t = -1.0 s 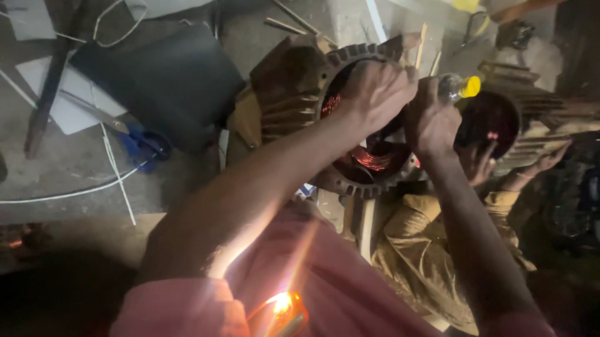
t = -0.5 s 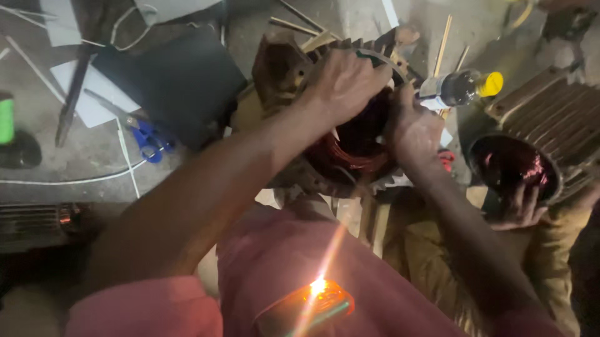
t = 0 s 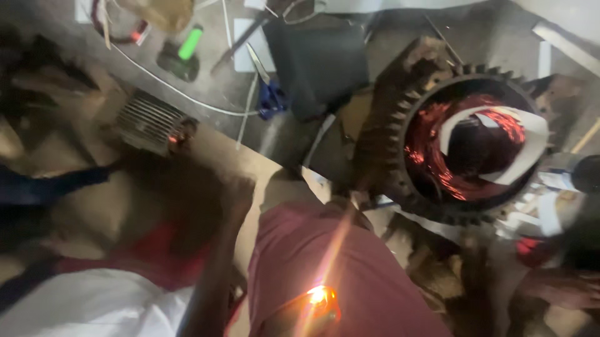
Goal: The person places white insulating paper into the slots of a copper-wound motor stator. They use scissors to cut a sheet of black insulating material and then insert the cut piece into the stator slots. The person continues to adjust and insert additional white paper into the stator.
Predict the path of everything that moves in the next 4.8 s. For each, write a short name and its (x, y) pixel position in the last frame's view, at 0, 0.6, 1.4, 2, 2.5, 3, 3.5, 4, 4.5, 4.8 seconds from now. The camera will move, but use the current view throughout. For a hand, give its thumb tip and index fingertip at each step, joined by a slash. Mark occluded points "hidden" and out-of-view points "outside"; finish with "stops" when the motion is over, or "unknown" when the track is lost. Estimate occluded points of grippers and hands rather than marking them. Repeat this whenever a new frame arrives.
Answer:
black insulating sheet: (317, 64) (318, 58) (337, 64) (356, 45) (219, 62) (196, 72) (233, 49) (265, 29) (277, 39) (277, 42)
blue-handled scissors: (267, 89) (270, 90) (248, 96) (240, 102) (240, 113) (262, 94) (287, 142) (283, 133) stops
narrow black insulating strip: hidden hidden (294, 51) (279, 64) stops
left hand: (255, 177)/(255, 174) (264, 112)/(265, 107) (270, 127)/(267, 114) (283, 138)/(288, 125) (220, 97)/(217, 97) (205, 97)/(205, 82) (234, 81)/(237, 68) (260, 75)/(262, 49) (269, 78)/(273, 59) (270, 82)/(275, 63)
right hand: (471, 235)/(475, 238) (308, 103)/(327, 84) (324, 96)/(346, 74) (355, 100)/(367, 99) (233, 115)/(241, 100) (244, 95)/(275, 85) (293, 146)/(285, 141) (270, 150)/(278, 137) (267, 151)/(280, 136) (268, 151)/(280, 141)

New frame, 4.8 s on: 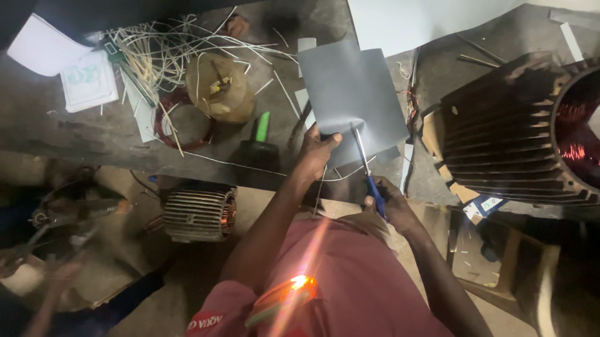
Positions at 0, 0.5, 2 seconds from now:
black insulating sheet: (352, 99) (372, 115) (378, 129)
blue-handled scissors: (369, 176) (379, 175) (397, 165)
left hand: (343, 135)/(339, 117) (358, 152)/(356, 138) (374, 126)/(362, 102)
right hand: (363, 198)/(364, 185) (373, 189)/(374, 186) (394, 184)/(392, 161)

